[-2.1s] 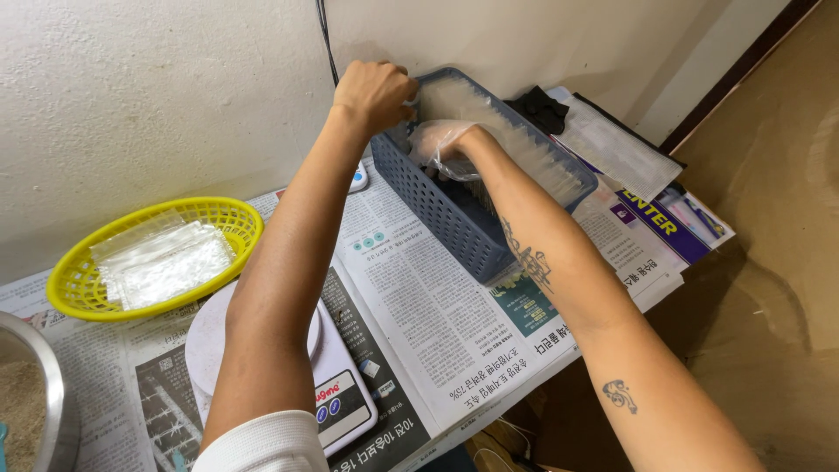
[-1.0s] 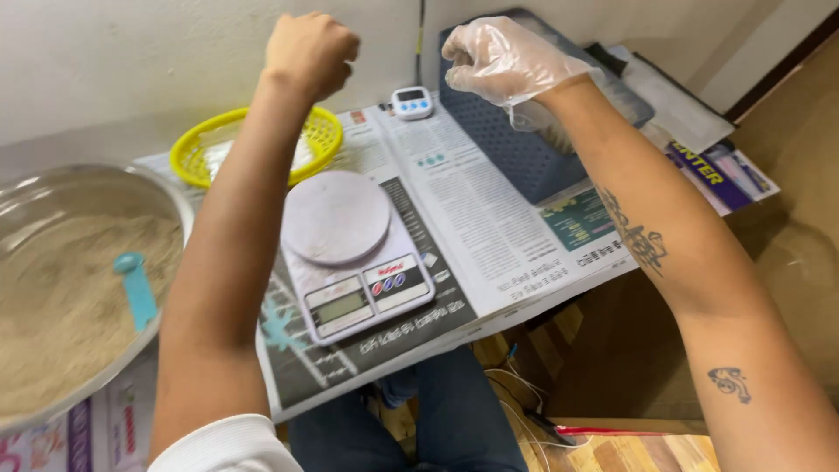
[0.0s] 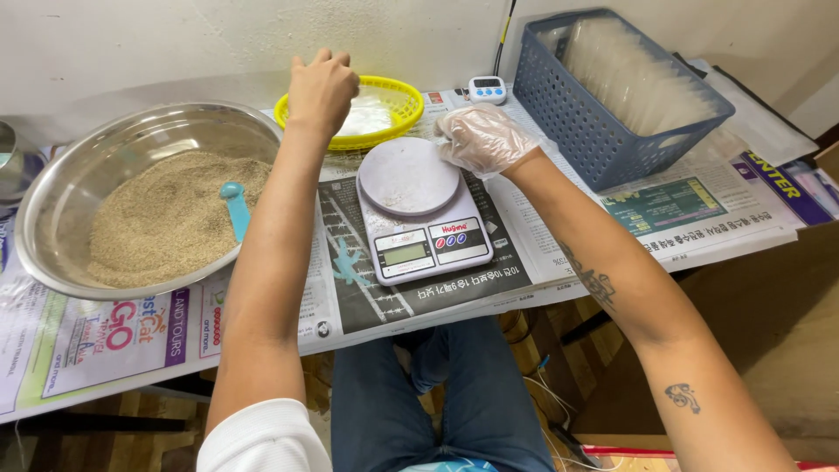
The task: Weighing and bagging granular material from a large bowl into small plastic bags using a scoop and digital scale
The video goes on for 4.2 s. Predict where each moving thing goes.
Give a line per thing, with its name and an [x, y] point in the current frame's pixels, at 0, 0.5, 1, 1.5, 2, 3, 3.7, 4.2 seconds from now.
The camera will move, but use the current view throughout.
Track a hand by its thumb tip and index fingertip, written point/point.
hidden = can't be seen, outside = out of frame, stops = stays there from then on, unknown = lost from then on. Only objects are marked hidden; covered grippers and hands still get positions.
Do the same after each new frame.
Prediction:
small clear plastic bag: hidden [421, 121] [418, 115] [394, 118] [382, 122] [389, 118] stops
left hand: [357, 89]/[352, 88] [404, 109]/[407, 109] [422, 83]/[430, 81] [387, 120]/[370, 123] [378, 129]/[362, 135] [380, 122]/[373, 132] [382, 123]/[378, 131] [387, 126]/[380, 133]
right hand: [439, 147]/[445, 137] [436, 121]/[432, 115] [425, 110]/[421, 108] [415, 105]/[412, 95] [402, 123]/[393, 117] [403, 123]/[402, 100] [400, 117]/[402, 104] [396, 124]/[401, 109]

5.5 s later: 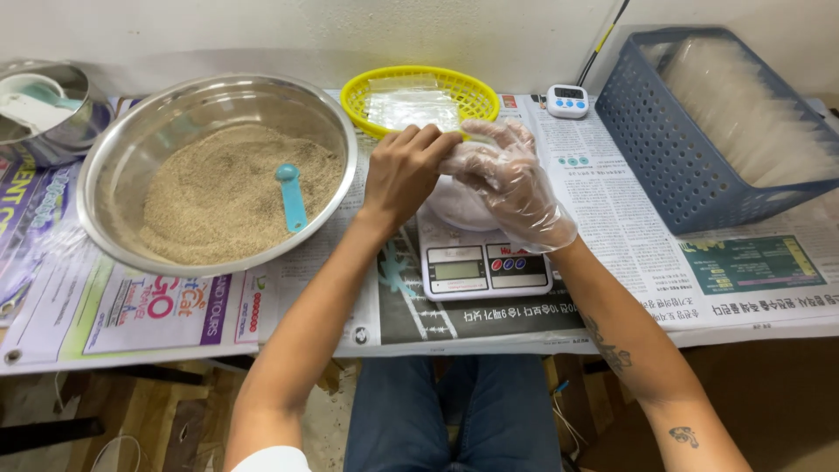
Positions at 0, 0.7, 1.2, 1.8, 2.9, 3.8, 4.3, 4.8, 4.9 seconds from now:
small clear plastic bag: [454, 149] [340, 137] [208, 127] [218, 137] [210, 135] [214, 133] [202, 133] [217, 139] [218, 137]
turquoise plastic scoop: [291, 197] [287, 199] [284, 200] [297, 151] [259, 127] [218, 149] [264, 135] [281, 118] [285, 105]
left hand: [443, 151]/[456, 141] [348, 152]/[337, 130] [206, 133]/[185, 127] [221, 151]/[195, 139] [225, 157]/[184, 147] [240, 164]/[222, 153] [186, 162]/[166, 146] [205, 166]/[185, 150] [210, 167]/[187, 150]
right hand: [455, 160]/[456, 148] [328, 176]/[312, 171] [240, 192]/[263, 199] [290, 173]/[307, 170] [244, 107]/[255, 126] [203, 127]/[195, 132] [240, 126]/[237, 129] [275, 92]/[268, 101] [284, 79]/[275, 87]

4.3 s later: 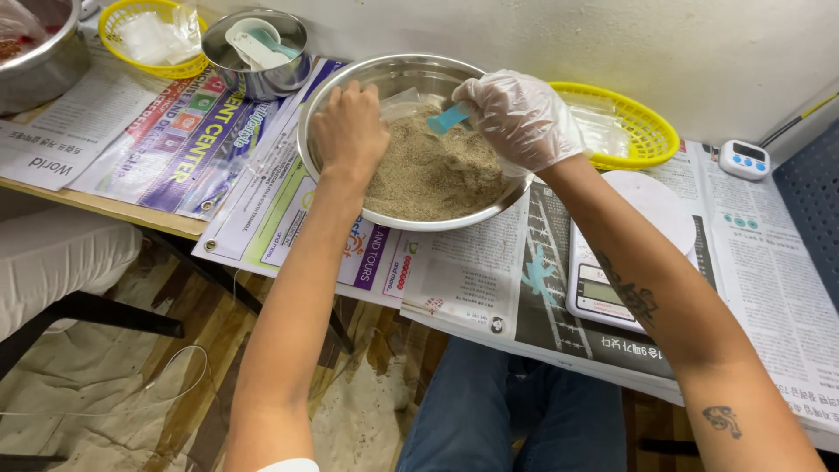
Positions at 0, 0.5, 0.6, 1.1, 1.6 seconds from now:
turquoise plastic scoop: [450, 118] [466, 108] [474, 97] [456, 94] [470, 40]
left hand: [377, 125]/[369, 107] [390, 132]/[380, 115] [393, 135]/[382, 115] [415, 143]/[391, 121] [413, 96]/[418, 111]
right hand: [457, 105]/[450, 107] [492, 82]/[482, 89] [504, 73]/[493, 78] [485, 74]/[482, 76] [533, 22]/[514, 30]

